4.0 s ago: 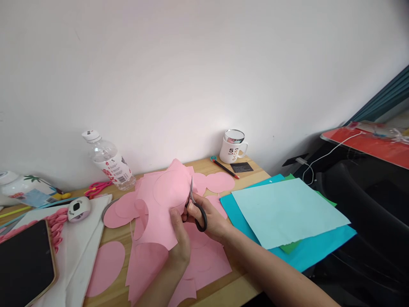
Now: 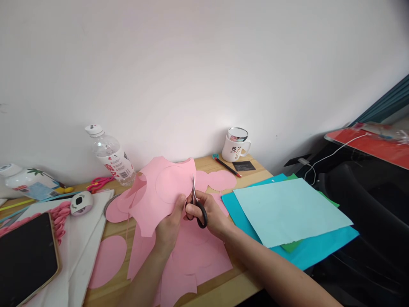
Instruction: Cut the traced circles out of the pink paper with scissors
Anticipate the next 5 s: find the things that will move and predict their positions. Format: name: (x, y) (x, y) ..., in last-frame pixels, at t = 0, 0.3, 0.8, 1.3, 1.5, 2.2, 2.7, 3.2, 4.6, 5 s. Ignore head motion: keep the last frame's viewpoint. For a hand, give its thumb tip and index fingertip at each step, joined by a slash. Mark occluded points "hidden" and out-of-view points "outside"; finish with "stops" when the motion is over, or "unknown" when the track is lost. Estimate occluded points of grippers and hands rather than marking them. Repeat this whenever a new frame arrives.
right hand: (182, 209)/(189, 208) (180, 209)/(189, 210) (181, 210)/(187, 206) (180, 209)/(186, 207) (181, 209)/(188, 208) (180, 214)/(185, 207) (178, 214)/(186, 210) (178, 218)/(185, 209) stops

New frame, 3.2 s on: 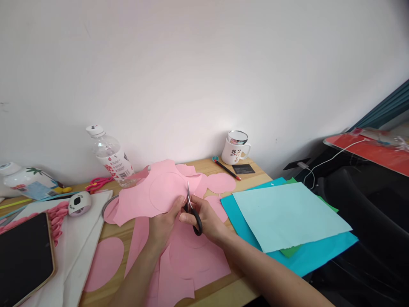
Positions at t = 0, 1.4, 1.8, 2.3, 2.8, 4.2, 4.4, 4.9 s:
left hand: (182, 196)/(174, 193) (180, 196)/(173, 191) (182, 197)/(173, 189) (181, 197)/(176, 194) (181, 195)/(168, 183) (176, 194)/(169, 207) (177, 194)/(171, 215) (177, 193)/(176, 202)
right hand: (177, 221)/(184, 212) (175, 220)/(183, 207) (175, 221)/(184, 209) (175, 219)/(184, 212) (176, 220)/(187, 206) (175, 219)/(186, 217) (173, 218)/(192, 220) (175, 219)/(181, 211)

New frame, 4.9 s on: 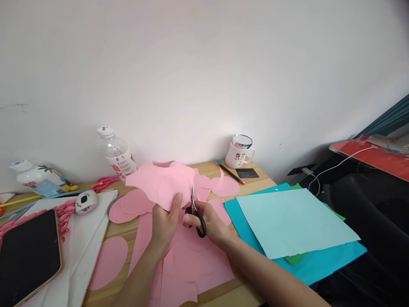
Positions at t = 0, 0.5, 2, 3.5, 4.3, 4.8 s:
pink paper with traced circle: (168, 186) (170, 186) (172, 184) (175, 184) stops
left hand: (182, 194)/(181, 203) (183, 195)/(181, 190) (184, 195)/(181, 202) (185, 195)/(182, 205) (188, 199)/(187, 202) (189, 197)/(188, 207)
right hand: (180, 220)/(185, 212) (184, 218)/(193, 213) (182, 217)/(191, 219) (182, 217)/(192, 219) (184, 215)/(190, 212) (183, 214)/(190, 214)

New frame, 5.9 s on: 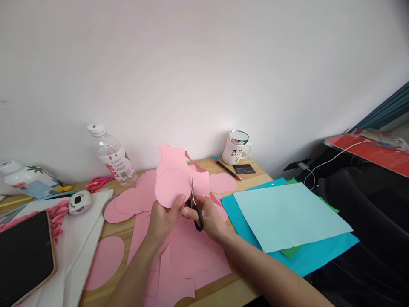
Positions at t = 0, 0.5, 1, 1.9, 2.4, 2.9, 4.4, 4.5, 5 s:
left hand: (185, 196)/(184, 203) (183, 195)/(183, 201) (179, 192)/(180, 198) (182, 196)/(179, 191) (183, 198)/(179, 189) (186, 197)/(176, 183) (185, 196)/(175, 182) (184, 196)/(175, 183) (178, 194)/(176, 189)
right hand: (180, 212)/(188, 213) (181, 212)/(183, 209) (179, 212)/(186, 212) (180, 221)/(182, 209) (178, 219)/(185, 209) stops

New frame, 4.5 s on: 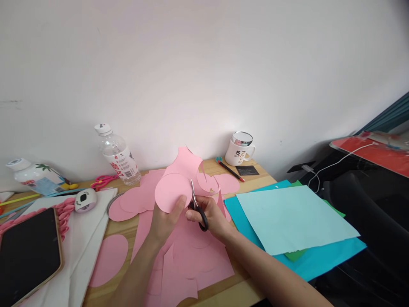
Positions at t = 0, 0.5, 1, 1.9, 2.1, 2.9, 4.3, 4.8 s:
left hand: (188, 196)/(179, 182) (182, 193)/(179, 188) (189, 196)/(179, 183) (181, 193)/(179, 190) (183, 193)/(181, 190) (189, 196)/(186, 193) stops

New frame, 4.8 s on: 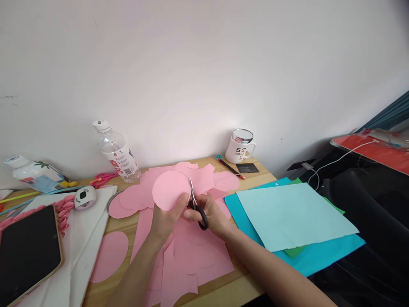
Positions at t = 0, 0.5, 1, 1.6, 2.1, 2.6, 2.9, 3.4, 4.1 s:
right hand: (181, 217)/(188, 212) (181, 214)/(187, 213) (181, 222)/(183, 212) (182, 218)/(181, 205) (182, 219)/(181, 207) (182, 217)/(182, 208) (182, 214)/(185, 213) (183, 216)/(184, 203) (184, 214)/(184, 205)

